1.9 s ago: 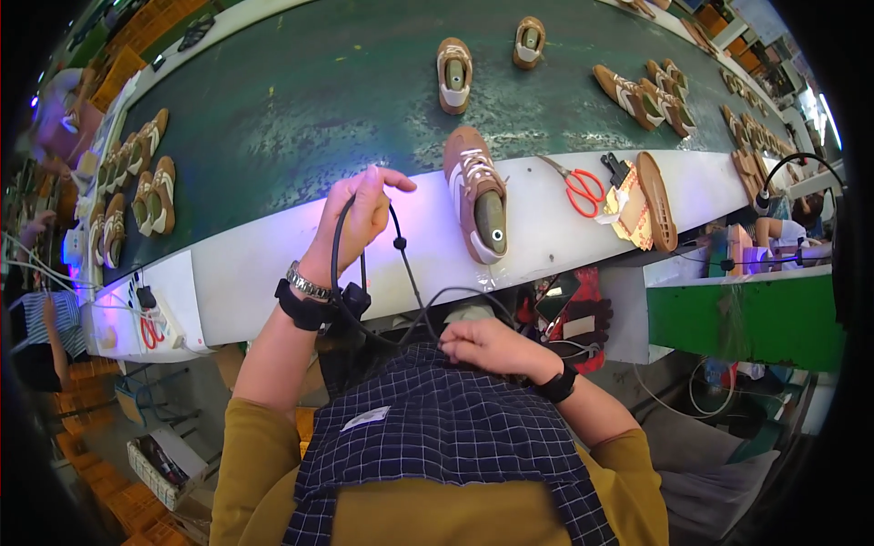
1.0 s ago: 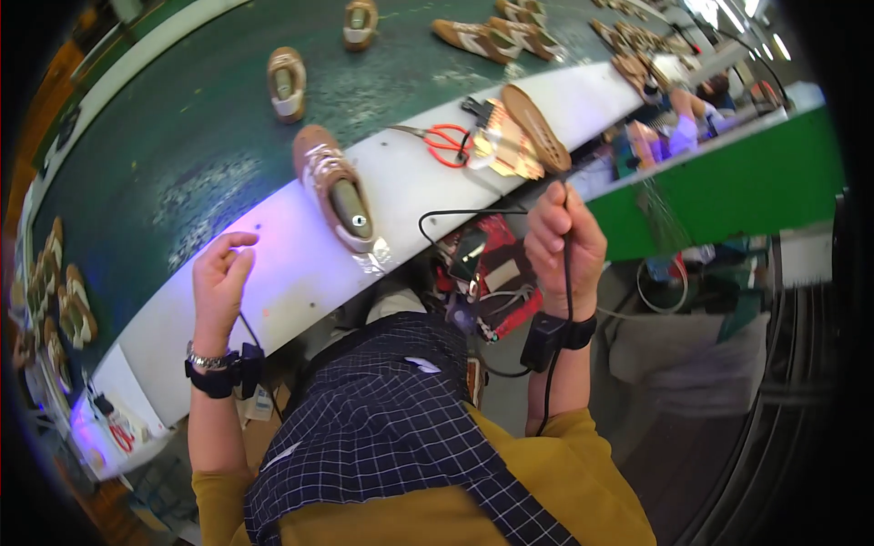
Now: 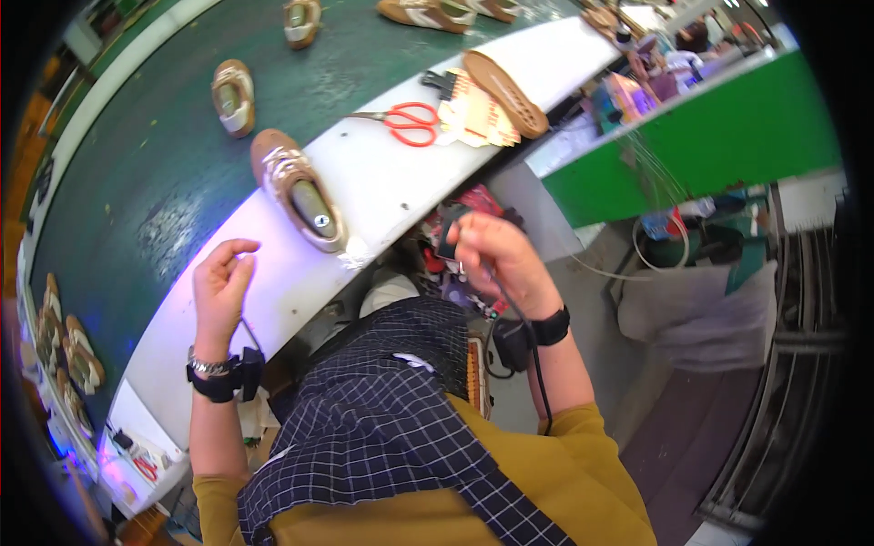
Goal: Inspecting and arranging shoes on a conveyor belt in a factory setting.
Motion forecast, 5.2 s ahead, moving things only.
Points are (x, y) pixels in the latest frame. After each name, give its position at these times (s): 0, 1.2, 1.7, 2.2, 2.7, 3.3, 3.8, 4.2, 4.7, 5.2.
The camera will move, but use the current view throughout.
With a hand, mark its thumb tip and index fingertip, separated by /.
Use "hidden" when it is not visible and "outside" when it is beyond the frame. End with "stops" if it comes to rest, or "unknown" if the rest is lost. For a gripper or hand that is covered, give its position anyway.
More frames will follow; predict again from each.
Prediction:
left hand: (252, 258)/(257, 249) (266, 375)/(268, 364) (200, 383)/(210, 373) (98, 379)/(102, 367) (104, 456)/(108, 450) (332, 441)/(331, 433) (262, 470)/(268, 476) (256, 469)/(260, 474) (236, 426)/(246, 433) (243, 403)/(252, 406)
right hand: (468, 229)/(457, 239) (334, 357)/(350, 360) (332, 359)/(349, 358) (335, 354)/(353, 356) (327, 352)/(346, 355) (305, 339)/(325, 345) (407, 321)/(422, 325) (450, 333)/(453, 336) (415, 282)/(424, 293) (422, 272)/(431, 275)

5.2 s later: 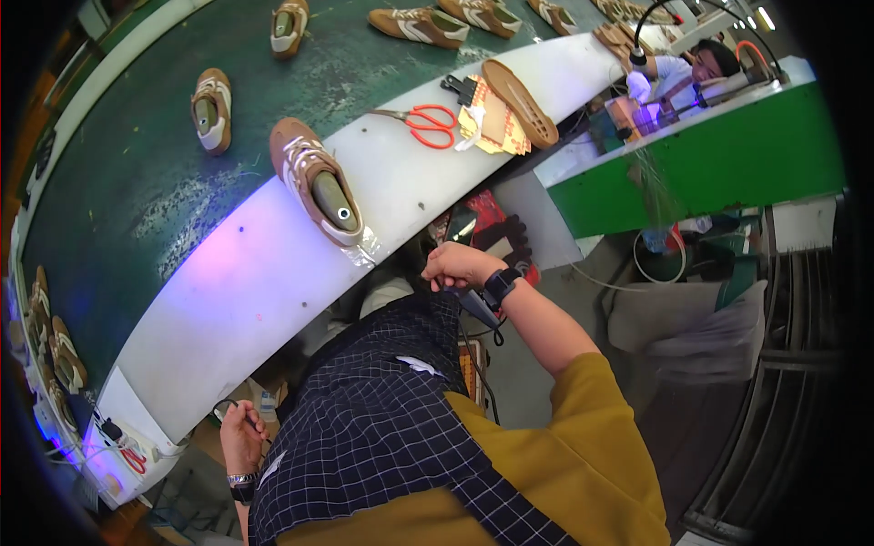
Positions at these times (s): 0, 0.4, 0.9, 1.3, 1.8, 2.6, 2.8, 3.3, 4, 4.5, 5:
left hand: (237, 404)/(246, 407) (249, 408)/(258, 407) (266, 417)/(276, 411) (279, 379)/(287, 370) (330, 369)/(335, 346) (325, 356)/(337, 364) (337, 359)/(348, 367) (357, 376)/(355, 377) (349, 379)/(354, 364) (345, 369)/(361, 347) (333, 319)/(348, 294)
right hand: (425, 275)/(434, 278) (428, 286)/(435, 289) (405, 325)/(394, 324) (372, 347)/(363, 345) (364, 356)/(353, 359) (424, 248)/(414, 250) (376, 316)/(369, 317) (319, 363)/(310, 355) (365, 350)/(359, 355) (388, 297)/(376, 290) (407, 221)/(396, 218)

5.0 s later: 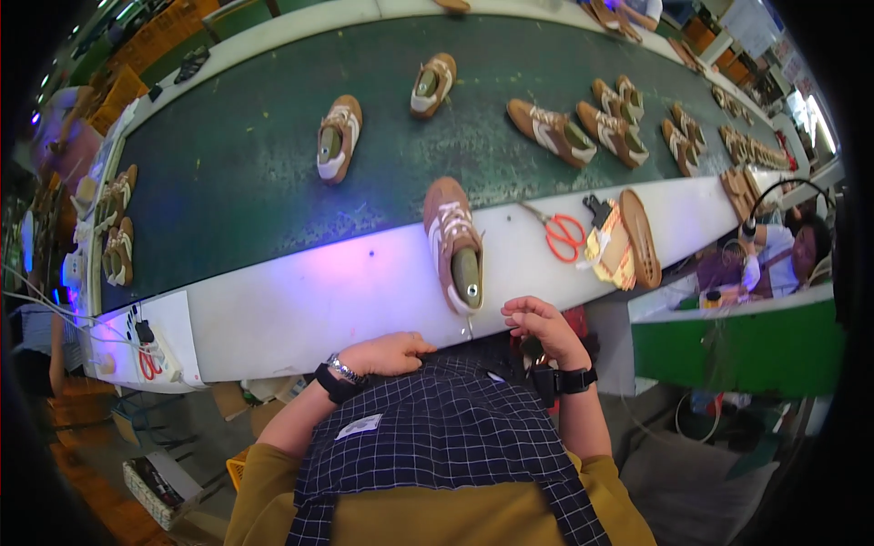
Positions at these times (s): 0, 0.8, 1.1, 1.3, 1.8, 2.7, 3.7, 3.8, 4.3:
left hand: (417, 365)/(437, 350) (314, 110)/(309, 110) (319, 115)/(316, 114) (298, 137)/(294, 139) (206, 113)/(204, 122) (230, 79)/(232, 87) (166, 243)/(160, 235) (151, 238)/(147, 232) (363, 277)/(371, 257)
right hand: (517, 317)/(508, 308) (445, 67)/(447, 66) outside (391, 114)/(388, 116) (348, 358)/(359, 367) (424, 138)/(444, 149) (524, 177)/(518, 180) (539, 193)/(531, 195) (538, 341)/(532, 344)

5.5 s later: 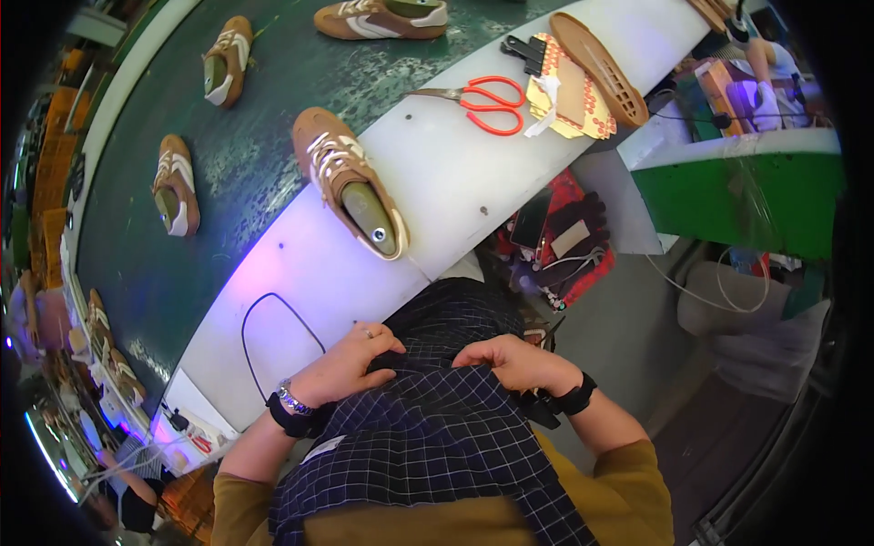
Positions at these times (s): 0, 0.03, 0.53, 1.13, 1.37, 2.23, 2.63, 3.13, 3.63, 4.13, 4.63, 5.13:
left hand: (389, 375)/(401, 351) (389, 377)/(402, 349) (391, 409)/(390, 389) (414, 460)/(431, 450) (409, 470)/(430, 460) (396, 433)/(393, 416) (408, 423)/(400, 410) (412, 414)/(401, 399) (398, 405)/(395, 377) (394, 406)/(381, 394) (391, 407)/(389, 397) (378, 395)/(390, 396)
right hand: (470, 380)/(456, 369) (465, 382)/(451, 372) (459, 373)/(450, 359) (451, 409)/(454, 384) (446, 415)/(447, 394) (414, 418)/(410, 399) (419, 417)/(411, 402) (422, 416)/(411, 401) (417, 413)/(400, 401) (438, 400)/(422, 393) (422, 347)/(430, 343) (393, 393)/(403, 393)

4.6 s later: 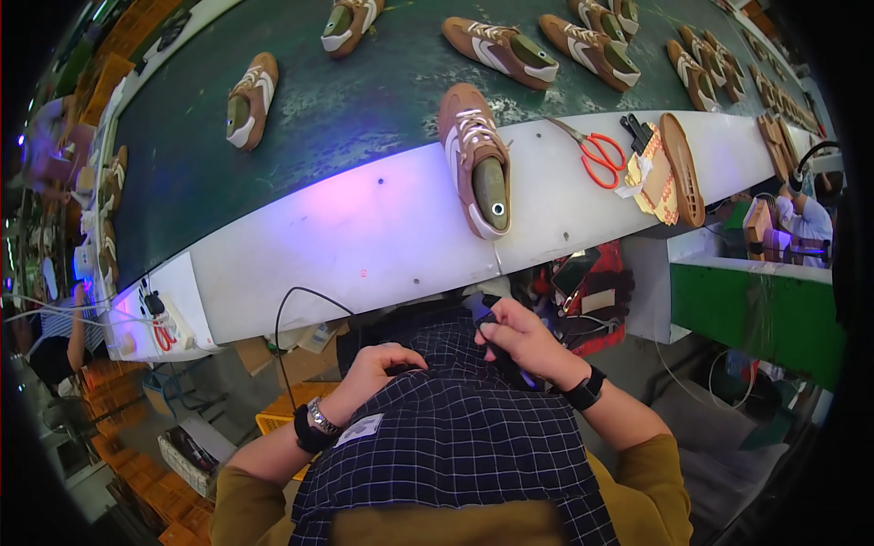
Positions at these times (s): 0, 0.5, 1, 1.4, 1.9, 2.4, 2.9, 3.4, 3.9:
left hand: (422, 374)/(422, 365) (417, 357)/(424, 363) (408, 373)/(402, 342) (417, 382)/(402, 340) (429, 376)/(406, 345) (419, 359)/(422, 353) (427, 352)/(427, 341) (294, 353)/(285, 334) (287, 199)/(275, 171)
right hand: (482, 326)/(488, 326) (437, 359)/(445, 363) (435, 362)/(443, 367) (432, 364)/(443, 372) (432, 366)/(443, 373) (435, 375)/(443, 377) (423, 369)/(437, 375) (510, 267)/(510, 269) (502, 178)/(509, 155)

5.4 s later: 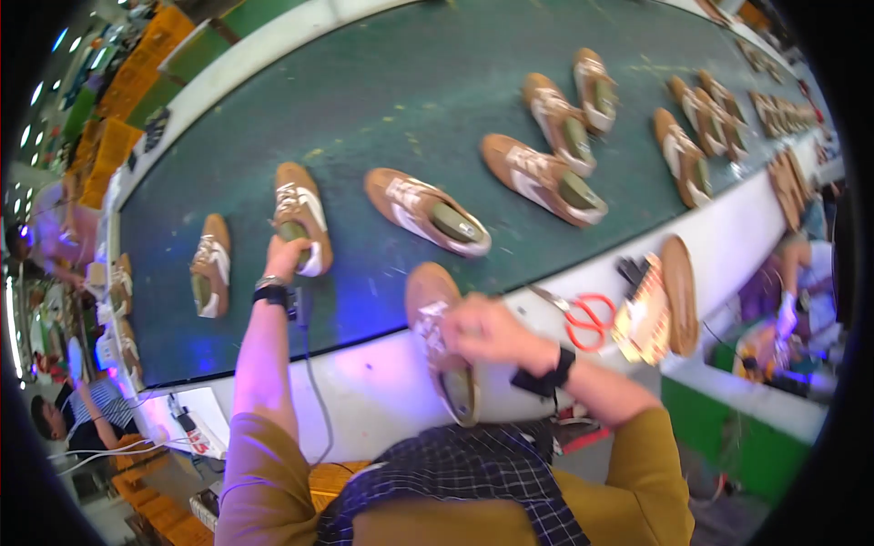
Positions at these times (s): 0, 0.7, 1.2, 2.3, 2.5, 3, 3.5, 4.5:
brown sneaker with white stripes and loose lace: (441, 341) (441, 341) (441, 341) (441, 341) (441, 341) (441, 341) (462, 328) (398, 385)
brown sneaker with white stripes: (302, 218) (310, 280) (336, 317) (376, 350) (376, 356) (521, 371) (526, 332) (492, 364)
brown sneaker with white stripes: (210, 265) (210, 265) (210, 265) (214, 266) (233, 280) (344, 362) (385, 359) hidden
left hand: (308, 241)/(297, 233) (310, 302)/(304, 297) (353, 365)/(328, 347) (220, 287)/(209, 280) (238, 301)/(233, 296) (342, 400)/(338, 380) (478, 397)/(439, 357) (394, 466)/(385, 399)
right hand: (451, 340)/(451, 336) outside (376, 384)/(395, 312) (389, 396)/(407, 333) (385, 390)/(396, 340) (542, 423)/(546, 350) (517, 375)/(555, 315) (553, 412)/(508, 334)

